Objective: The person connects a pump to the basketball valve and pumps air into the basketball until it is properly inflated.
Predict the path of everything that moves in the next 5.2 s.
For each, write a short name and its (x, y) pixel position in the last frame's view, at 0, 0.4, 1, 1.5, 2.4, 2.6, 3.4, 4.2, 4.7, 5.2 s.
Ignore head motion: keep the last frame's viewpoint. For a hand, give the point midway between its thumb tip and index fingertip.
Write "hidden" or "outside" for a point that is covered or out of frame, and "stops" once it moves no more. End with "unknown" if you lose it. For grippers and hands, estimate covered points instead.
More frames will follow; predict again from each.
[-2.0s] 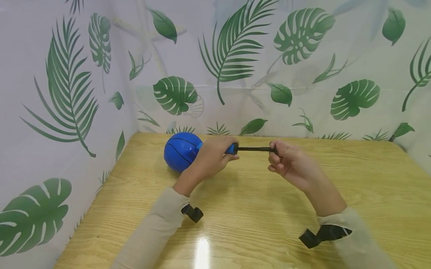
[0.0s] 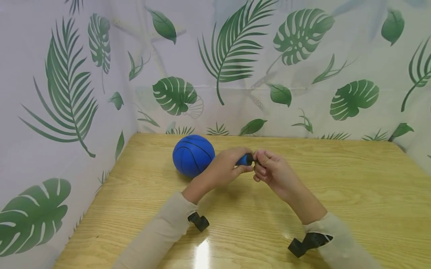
right hand: (260, 154) (258, 155) (260, 154) (277, 143) (261, 153) (261, 152) (262, 152) (278, 142) stops

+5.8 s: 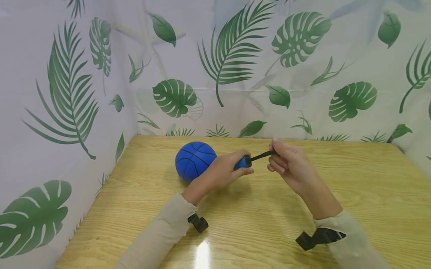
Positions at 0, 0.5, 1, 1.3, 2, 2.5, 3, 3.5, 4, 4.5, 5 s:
blue and black hand pump: (242, 162) (245, 164) (241, 158) (240, 157) (245, 164) (241, 159) (234, 153) (245, 163) (241, 158) (235, 154) (243, 163)
small blue basketball: (196, 162) (198, 162) (193, 159) (192, 159) (195, 161) (190, 158) (186, 157) (199, 160) (191, 158) (187, 157) (196, 160)
left hand: (256, 162) (258, 163) (254, 157) (253, 157) (258, 163) (253, 159) (247, 154) (259, 162) (254, 159) (249, 154) (258, 162)
right hand: (273, 146) (259, 157) (281, 142) (288, 139) (260, 156) (266, 152) (280, 142) (260, 155) (266, 151) (275, 145) (259, 156)

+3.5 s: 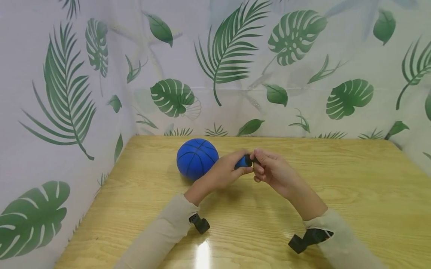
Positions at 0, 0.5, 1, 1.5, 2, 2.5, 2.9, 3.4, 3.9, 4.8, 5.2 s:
blue and black hand pump: (242, 161) (239, 157) (232, 153) (241, 161) stops
small blue basketball: (197, 159) (189, 158) (185, 156) (194, 159) (194, 158) (195, 158) (196, 159) (197, 160) (196, 159) stops
left hand: (257, 161) (251, 158) (247, 153) (256, 160) stops
right hand: (258, 153) (264, 149) (272, 143) (256, 154) (257, 154) (258, 152) (258, 153) (258, 155) (264, 149) (260, 153) (258, 153)

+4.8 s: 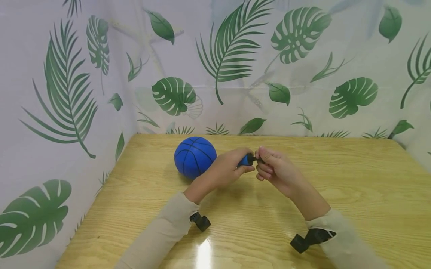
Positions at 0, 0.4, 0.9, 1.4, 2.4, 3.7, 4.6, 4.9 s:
right hand: (262, 152) (261, 153) (290, 134) (265, 149) (288, 134) (273, 143) (272, 145) (261, 152)

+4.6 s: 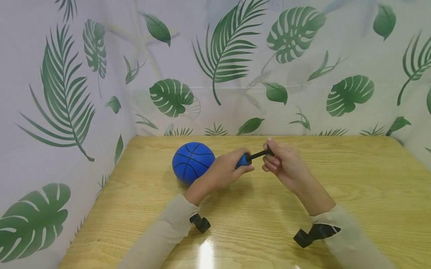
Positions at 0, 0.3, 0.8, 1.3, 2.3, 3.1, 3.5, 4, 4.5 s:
right hand: (269, 144) (259, 152) (259, 152) (260, 153) (273, 143) (260, 152) unknown

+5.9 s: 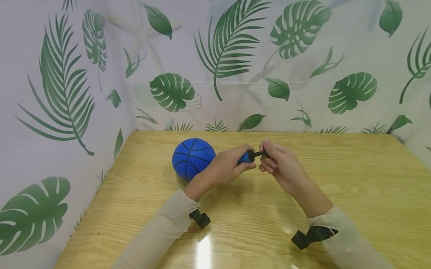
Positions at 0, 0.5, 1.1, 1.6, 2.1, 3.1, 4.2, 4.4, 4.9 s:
right hand: (267, 145) (291, 131) (265, 147) (282, 136) (274, 141) (271, 142) (267, 146) (263, 149) (274, 141)

